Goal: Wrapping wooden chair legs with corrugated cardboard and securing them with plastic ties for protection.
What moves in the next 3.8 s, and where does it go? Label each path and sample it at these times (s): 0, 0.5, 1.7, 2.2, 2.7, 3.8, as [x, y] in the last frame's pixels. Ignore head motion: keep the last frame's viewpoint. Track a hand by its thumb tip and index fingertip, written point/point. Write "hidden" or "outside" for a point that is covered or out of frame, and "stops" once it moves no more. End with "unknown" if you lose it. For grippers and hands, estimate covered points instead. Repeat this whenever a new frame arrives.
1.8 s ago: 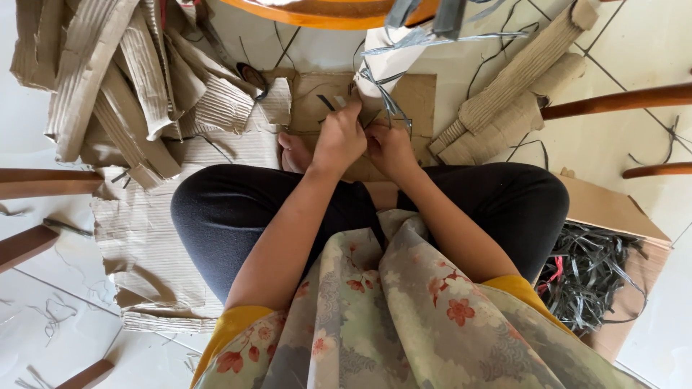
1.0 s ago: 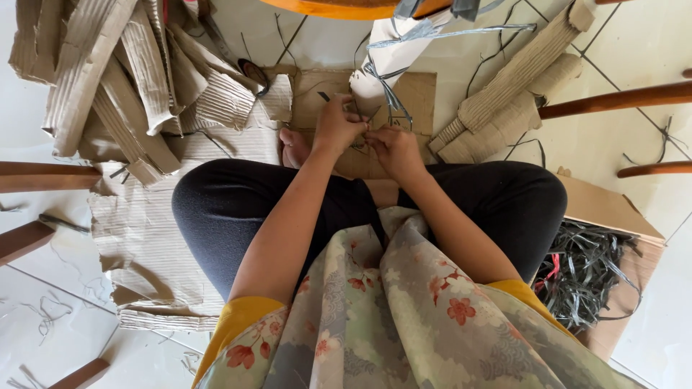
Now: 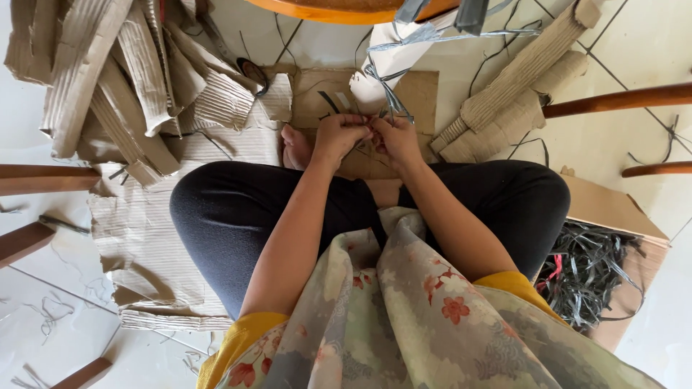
thin dark plastic tie: [369, 125] [368, 126] [370, 112] [373, 109] [369, 110] [367, 121]
left hand: [370, 131]/[364, 123] [361, 129]/[358, 121] [338, 84]/[345, 91] [355, 107]/[355, 103] [355, 106]/[357, 105] [372, 111]/[367, 107]
right hand: [374, 121]/[374, 128] [377, 124]/[378, 134] [385, 128]/[393, 130] [383, 125]/[390, 130] [384, 119]/[387, 116] [364, 120]/[366, 127]

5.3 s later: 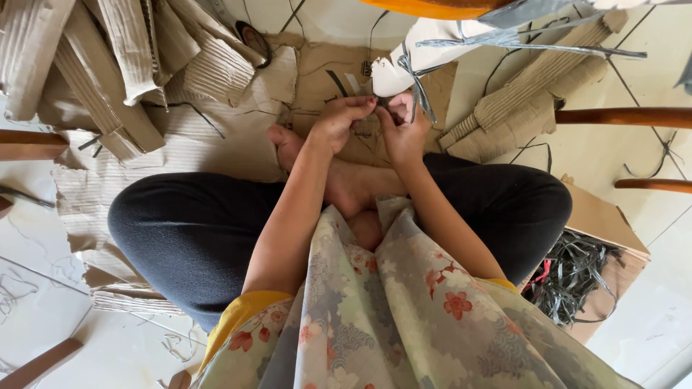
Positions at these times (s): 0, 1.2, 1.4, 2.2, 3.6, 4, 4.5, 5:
thin dark plastic tie: [379, 104] [375, 103] [376, 101] [371, 94] [371, 97] [378, 100] [381, 90] [402, 101]
left hand: [379, 102]/[375, 100] [379, 102]/[374, 98] [377, 101]/[373, 100] [368, 102]/[367, 98] [360, 97]/[366, 98] [363, 87]/[363, 93] [358, 82]/[361, 84] [353, 126]/[362, 110]
right hand: [380, 106]/[390, 104] [374, 110]/[381, 104] [379, 106]/[383, 101] [380, 100]/[388, 95] [381, 103]/[383, 97] [394, 102]/[389, 95] [397, 94]/[396, 91] [437, 34]/outside

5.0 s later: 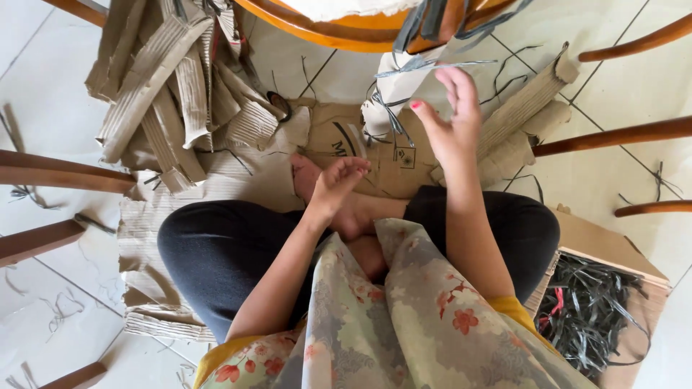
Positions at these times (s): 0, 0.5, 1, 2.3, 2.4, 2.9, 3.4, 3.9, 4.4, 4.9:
wooden chair wrapped in cardboard: [378, 22] [378, 22] [378, 22] outside outside [473, 9] [499, 4] [514, 3] outside outside
left hand: [358, 176]/[365, 163] [366, 175]/[373, 160] [407, 152]/[395, 112] [449, 103]/[372, 26] [442, 100]/[362, 3] [406, 95]/[331, 0] [426, 145]/[395, 103] [419, 111]/[394, 75] [413, 106]/[391, 80] [406, 90]/[381, 58]
right hand: [411, 101]/[441, 67] [406, 95]/[421, 79] [447, 98]/[468, 78] [535, 87]/[536, 110] [528, 93]/[525, 115] [465, 117]/[480, 97] [494, 142]/[486, 138] [469, 117]/[486, 102] [469, 74]/[502, 80] [456, 43]/[477, 54]

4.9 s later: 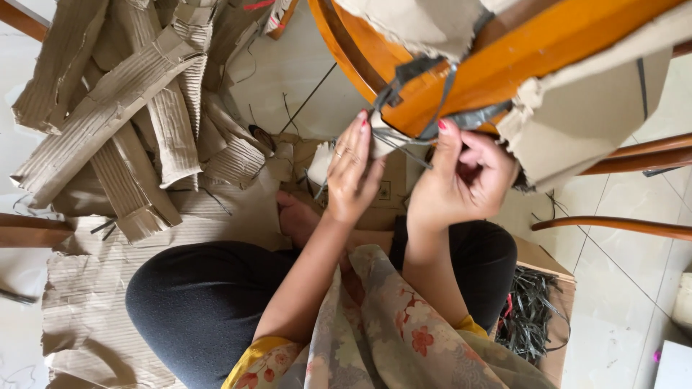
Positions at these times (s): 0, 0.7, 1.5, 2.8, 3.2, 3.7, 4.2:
wooden chair wrapped in cardboard: [492, 76] [513, 91] [515, 95] [422, 87] [384, 96] [410, 107] [408, 95]
left hand: [385, 148]/[367, 123] [449, 132]/[390, 97] [435, 110]/[395, 100] [391, 218]/[349, 184] [345, 209]/[320, 183] [348, 195]/[327, 161] [378, 219]/[377, 197]
right hand: [447, 122]/[466, 134] [413, 228]/[417, 227] [391, 176]/[454, 146] [464, 146]/[489, 126] [460, 141]/[481, 125] [449, 145]/[463, 132] [445, 142]/[458, 129]

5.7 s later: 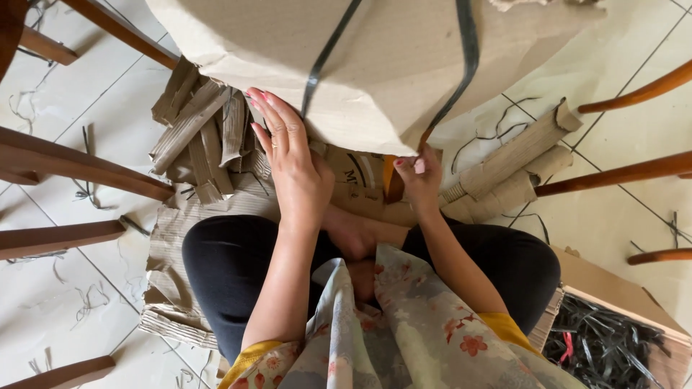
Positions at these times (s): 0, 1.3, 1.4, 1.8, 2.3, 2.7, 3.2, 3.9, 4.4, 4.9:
wooden chair wrapped in cardboard: [362, 65] [323, 107] stops
curled corrugated cardboard strip: [510, 157] [510, 157] [510, 157] [529, 171] [527, 195] [499, 195] [401, 156] [391, 158] [388, 168] [387, 163]
left hand: [308, 155]/[274, 94] [430, 236]/[450, 231] [428, 235]/[447, 232] [429, 233]/[446, 230] [480, 219]/[485, 174] [441, 212]/[449, 212] [393, 188]/[378, 167] [373, 173]/[366, 166] [365, 222]/[369, 218] [367, 216]/[360, 195]
right hand: [394, 154]/[406, 159] [427, 213]/[450, 196] [425, 214]/[449, 195] [431, 206]/[471, 189] [530, 217]/[527, 212] [488, 201]/[529, 168] [395, 187]/[410, 163] [382, 183]/[405, 159] [390, 214]/[395, 184] [380, 204]/[392, 182]

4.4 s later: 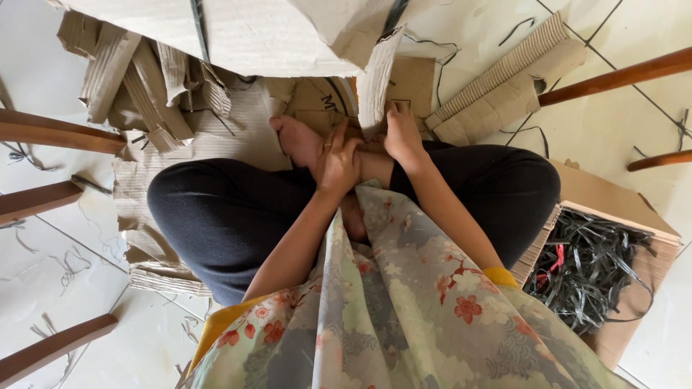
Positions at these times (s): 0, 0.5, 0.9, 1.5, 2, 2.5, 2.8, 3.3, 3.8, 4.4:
wooden chair wrapped in cardboard: [270, 32] [270, 32] [270, 32] [261, 32] [258, 19] [242, 11] [252, 20] outside stops
curled corrugated cardboard strip: [375, 81] [373, 75] [374, 77] [370, 84] [371, 93] [357, 82] [355, 93] [351, 78] stops
left hand: [355, 151]/[359, 145] [358, 142]/[346, 118] [356, 130]/[348, 125] [343, 135]/[343, 126] [348, 134]/[334, 115] [348, 137]/[321, 104] [355, 142]/[327, 116] [346, 140]/[322, 112] [387, 165]/[396, 164] [601, 284]/[597, 304]
right hand: [383, 136]/[386, 101] [370, 127]/[381, 98] [369, 126]/[382, 85] [354, 124]/[372, 89] [358, 122]/[374, 95] [343, 121]/[361, 87] [345, 125]/[363, 90] [340, 131]/[366, 87] [393, 148]/[394, 119] [553, 269]/[550, 271]

